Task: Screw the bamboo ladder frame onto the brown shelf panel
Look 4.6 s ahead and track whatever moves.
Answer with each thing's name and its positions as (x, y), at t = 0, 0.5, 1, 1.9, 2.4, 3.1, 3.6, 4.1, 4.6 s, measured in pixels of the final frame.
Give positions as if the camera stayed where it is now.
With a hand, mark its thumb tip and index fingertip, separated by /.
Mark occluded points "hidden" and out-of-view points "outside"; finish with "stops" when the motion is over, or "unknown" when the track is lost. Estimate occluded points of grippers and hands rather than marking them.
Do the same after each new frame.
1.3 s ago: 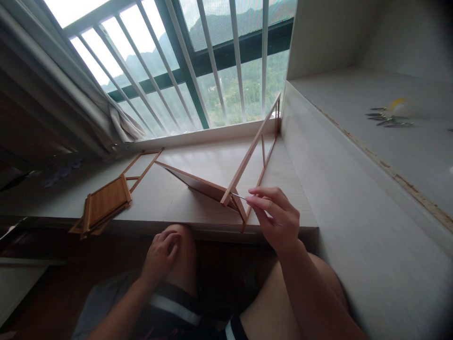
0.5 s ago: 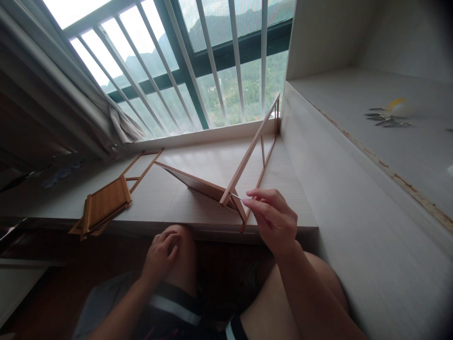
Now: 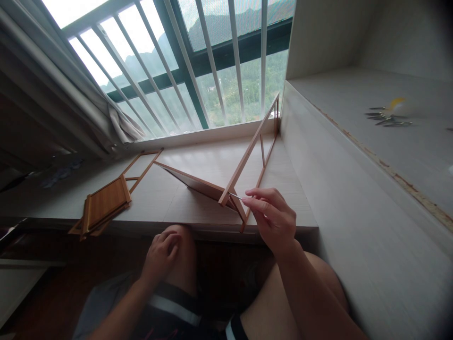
metal hex key: (237, 196) (235, 197) (233, 197) (235, 198) (235, 198) (238, 198) (240, 197) (244, 196) (248, 197)
right hand: (251, 205)/(242, 203) (247, 205)/(240, 202) (245, 204)/(238, 201) (245, 202)/(241, 199) (245, 203)/(242, 201) (246, 203)/(246, 199) (248, 203)/(249, 201) (254, 200)/(254, 201) (256, 201)/(257, 202)

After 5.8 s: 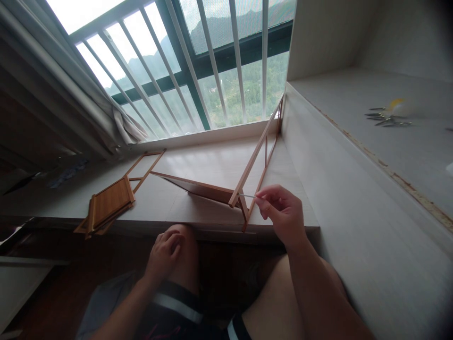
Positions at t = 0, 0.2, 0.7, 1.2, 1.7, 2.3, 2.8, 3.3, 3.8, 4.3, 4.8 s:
right hand: (257, 200)/(258, 197) (257, 203)/(254, 202) (256, 203)/(250, 202) (258, 205)/(252, 201) (255, 213)/(250, 201) (253, 207)/(251, 200) (256, 202)/(252, 201) (257, 199)/(259, 209) (260, 196)/(257, 211) (263, 195)/(261, 195) (261, 200)/(261, 197)

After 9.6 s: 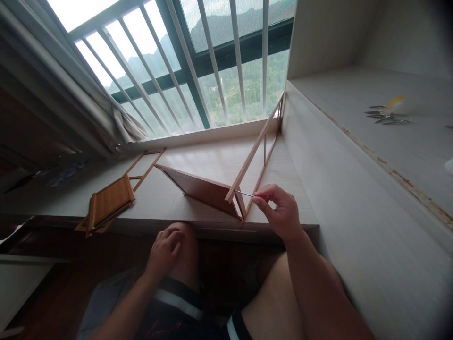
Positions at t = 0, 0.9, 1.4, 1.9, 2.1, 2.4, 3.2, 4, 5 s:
right hand: (253, 199)/(256, 200) (254, 199)/(254, 197) (253, 198)/(252, 198) (253, 195)/(255, 209) (253, 195)/(254, 208) (252, 195)/(255, 205) (251, 197)/(249, 201) (251, 197)/(252, 208) (250, 194)/(254, 210)

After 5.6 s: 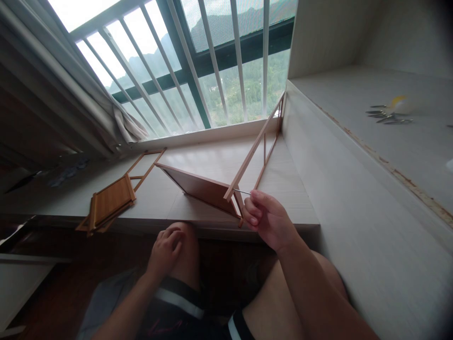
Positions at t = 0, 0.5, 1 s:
right hand: (253, 192)/(260, 209) (253, 192)/(259, 201) (251, 195)/(251, 198)

